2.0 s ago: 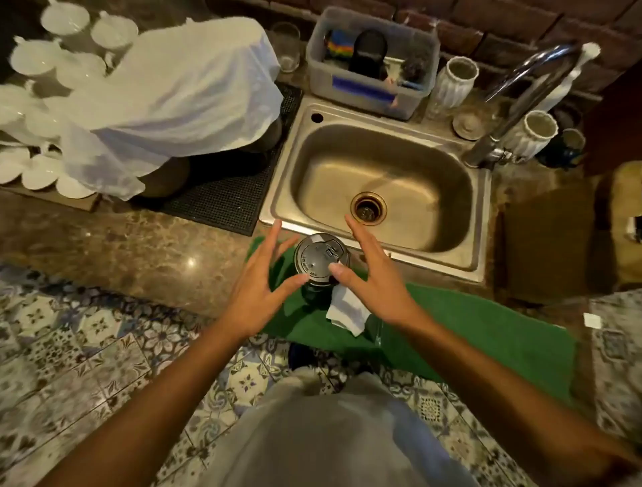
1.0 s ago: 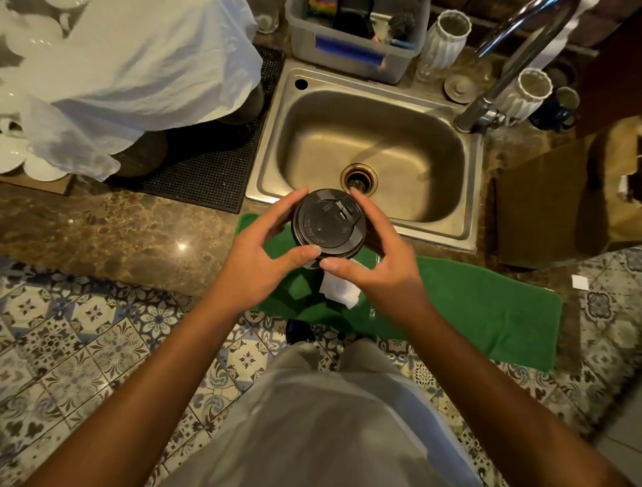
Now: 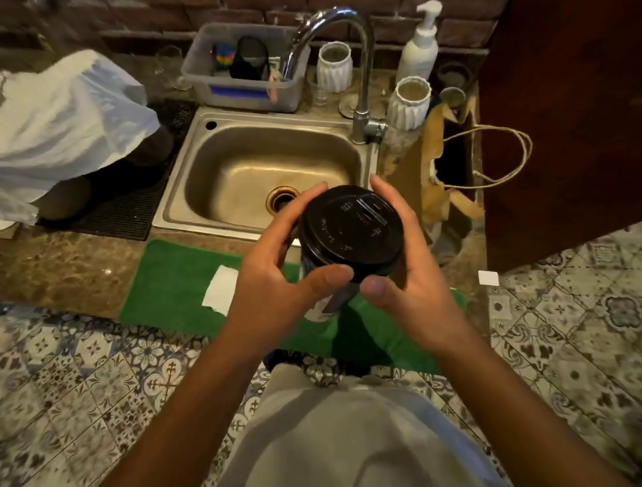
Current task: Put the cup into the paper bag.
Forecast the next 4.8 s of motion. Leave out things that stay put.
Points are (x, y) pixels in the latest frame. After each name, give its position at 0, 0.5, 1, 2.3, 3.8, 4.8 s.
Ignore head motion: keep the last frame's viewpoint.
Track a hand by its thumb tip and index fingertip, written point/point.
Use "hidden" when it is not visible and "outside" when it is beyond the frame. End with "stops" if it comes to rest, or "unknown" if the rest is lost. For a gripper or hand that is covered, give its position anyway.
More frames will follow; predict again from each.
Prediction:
takeaway cup with black lid: (348, 241) (465, 271) (485, 276) (494, 255) (352, 259) (348, 250)
brown paper bag with handles: (437, 186) (437, 186) (420, 186) (383, 277) (352, 260) (349, 268)
left hand: (353, 269)/(324, 188) (434, 153)/(432, 126) (404, 176)/(391, 128) (321, 263)/(315, 213) (286, 254)/(285, 214) (265, 254)/(249, 225)
right hand: (368, 281)/(376, 174) (473, 279)/(468, 214) (504, 289)/(485, 229) (487, 293)/(506, 197) (365, 256)/(335, 224) (308, 248)/(306, 215)

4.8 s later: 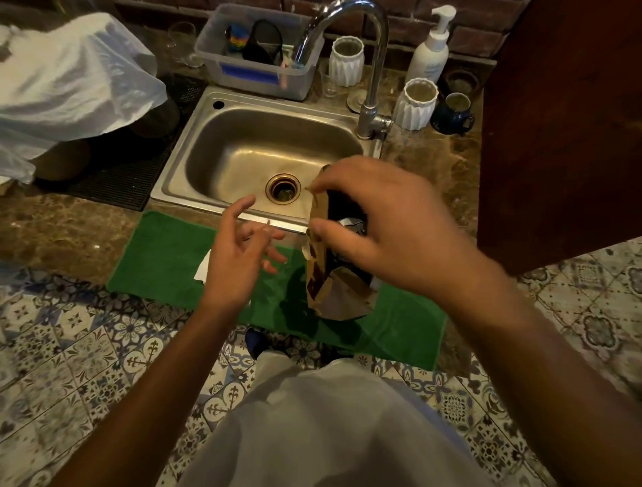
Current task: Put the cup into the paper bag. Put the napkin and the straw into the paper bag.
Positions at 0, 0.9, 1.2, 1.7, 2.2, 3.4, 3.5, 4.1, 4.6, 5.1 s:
white paper napkin: (204, 268) (204, 268) (204, 268) (221, 264) (216, 264) (259, 211) (272, 209) (276, 218) (278, 233) (284, 229)
thin wrapped straw: hidden (241, 234) (241, 234) (255, 250) (251, 249) (341, 127) (376, 139) (447, 170) (379, 231) hidden
left hand: (265, 226)/(253, 197) (159, 234)/(150, 208) (188, 246)/(175, 218) (211, 260)/(211, 232) (204, 260)/(213, 233) (234, 218)/(224, 177) (245, 217)/(233, 177) (244, 231)/(219, 188) (245, 246)/(217, 203) (250, 240)/(221, 196)
right hand: (313, 213)/(313, 184) (198, 242)/(199, 248) (231, 256)/(242, 246) (242, 284)/(258, 279) (251, 284)/(259, 292) (332, 210)/(346, 165) (366, 211)/(379, 171) (531, 143)/(497, 151) (410, 192)/(395, 191) (395, 187)/(382, 188)

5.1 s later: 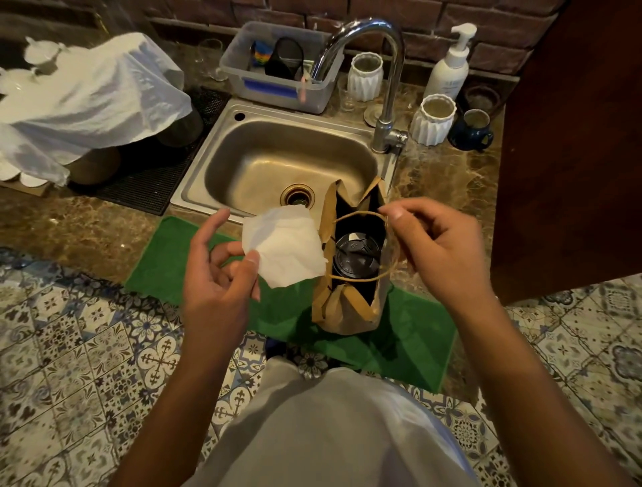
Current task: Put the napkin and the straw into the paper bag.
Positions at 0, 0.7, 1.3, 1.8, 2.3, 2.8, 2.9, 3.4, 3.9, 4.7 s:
brown paper bag with handles: (351, 263) (351, 263) (350, 266) (344, 270) (343, 289) (353, 259) (353, 258) (346, 258) (340, 256) (331, 254)
white paper napkin: (285, 245) (363, 216) (439, 189) (401, 205) (338, 230) (348, 284) (344, 281) (330, 281) hidden hidden
left hand: (252, 253)/(226, 210) (315, 226)/(289, 171) (342, 269)/(314, 212) (305, 264)/(288, 210) (308, 274)/(292, 214) (307, 270)/(292, 210) (309, 266)/(294, 208) (297, 256)/(287, 204) (285, 259)/(290, 213) (277, 226)/(287, 198)
right hand: (396, 208)/(384, 208) (373, 206)/(372, 205) (458, 178)/(457, 170) (403, 182)/(403, 182) (343, 209)/(345, 196) (353, 281)/(335, 273) (351, 284)/(333, 272) (351, 280)/(321, 277) (348, 284)/(346, 285) (385, 203)/(375, 200)

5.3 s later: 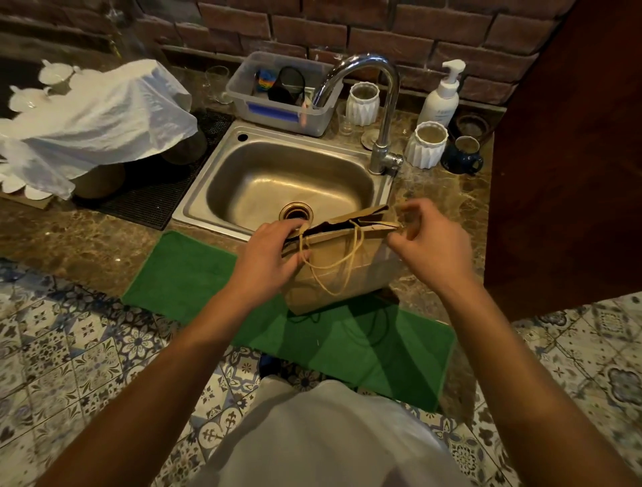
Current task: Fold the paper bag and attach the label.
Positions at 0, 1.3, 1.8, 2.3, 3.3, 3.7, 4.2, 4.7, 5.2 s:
brown paper bag with handles: (341, 261) (356, 309) (359, 307) (364, 297) (395, 290) (393, 293) (390, 295) (383, 296) (384, 293)
small white label: hidden hidden hidden hidden (482, 319) (482, 319) (480, 318) (483, 311) (452, 242)
left hand: (311, 254)/(303, 221) (342, 278)/(333, 278) (341, 271)/(333, 265) (333, 260)/(331, 266) (372, 250)/(381, 234) (370, 254)/(380, 238) (367, 255)/(375, 239) (357, 258)/(363, 244) (359, 259)/(363, 247)
right hand: (389, 234)/(401, 206) (392, 275)/(377, 264) (363, 269)/(363, 267) (404, 248)/(402, 239) (481, 312)/(484, 316) (484, 321)/(489, 323) (489, 317)/(489, 317) (490, 311)/(491, 310) (440, 252)/(446, 230)

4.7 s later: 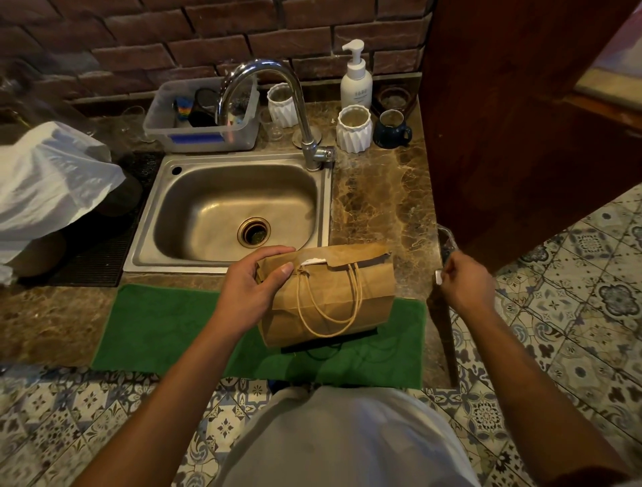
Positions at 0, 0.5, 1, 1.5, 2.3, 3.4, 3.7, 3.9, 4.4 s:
small white label: (439, 277) (353, 231) (327, 264) (324, 287) (314, 291) (310, 289) stops
left hand: (291, 266)/(294, 249) (291, 266)/(290, 254) (291, 286)/(284, 270) (312, 301)/(314, 296) (308, 307)/(320, 281) (302, 277)/(299, 298) (300, 274)/(295, 298) (303, 279)/(306, 292) (308, 283)/(308, 285)
right hand: (448, 274)/(447, 273) (359, 239)/(359, 216) (328, 272)/(330, 254) (318, 280)/(330, 282) (304, 280)/(325, 284) (304, 282)/(322, 289) (304, 282)/(316, 293) (308, 266)/(330, 291) (309, 267)/(314, 295)

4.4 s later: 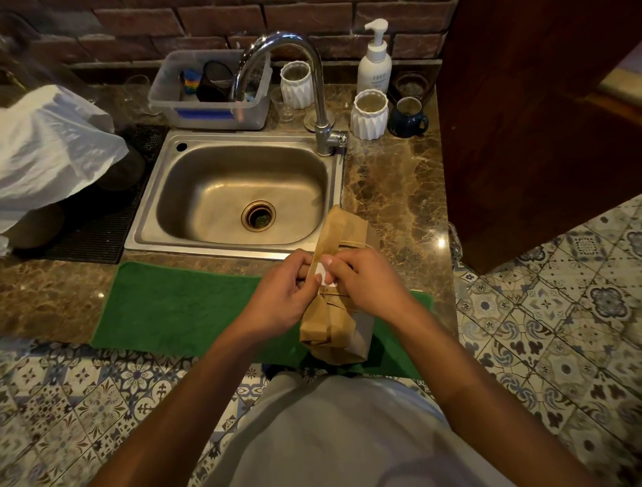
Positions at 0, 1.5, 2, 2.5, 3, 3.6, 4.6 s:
brown paper bag with handles: (339, 289) (339, 265) (341, 267) (340, 265) (345, 261) (337, 278) (297, 313)
small white label: (323, 273) (328, 270) (330, 272) (330, 275) (333, 267) (324, 268) (278, 289)
left hand: (324, 271)/(325, 273) (314, 256)/(316, 272) (322, 260)/(319, 276) (326, 261)/(323, 277) (328, 255)/(333, 270) (314, 254)/(317, 255) (261, 292)/(263, 278)
right hand: (325, 254)/(328, 283) (320, 298)/(321, 258) (328, 301)/(340, 258) (319, 300)/(335, 255) (328, 289)/(338, 249) (339, 281)/(346, 246) (319, 307)/(301, 264)

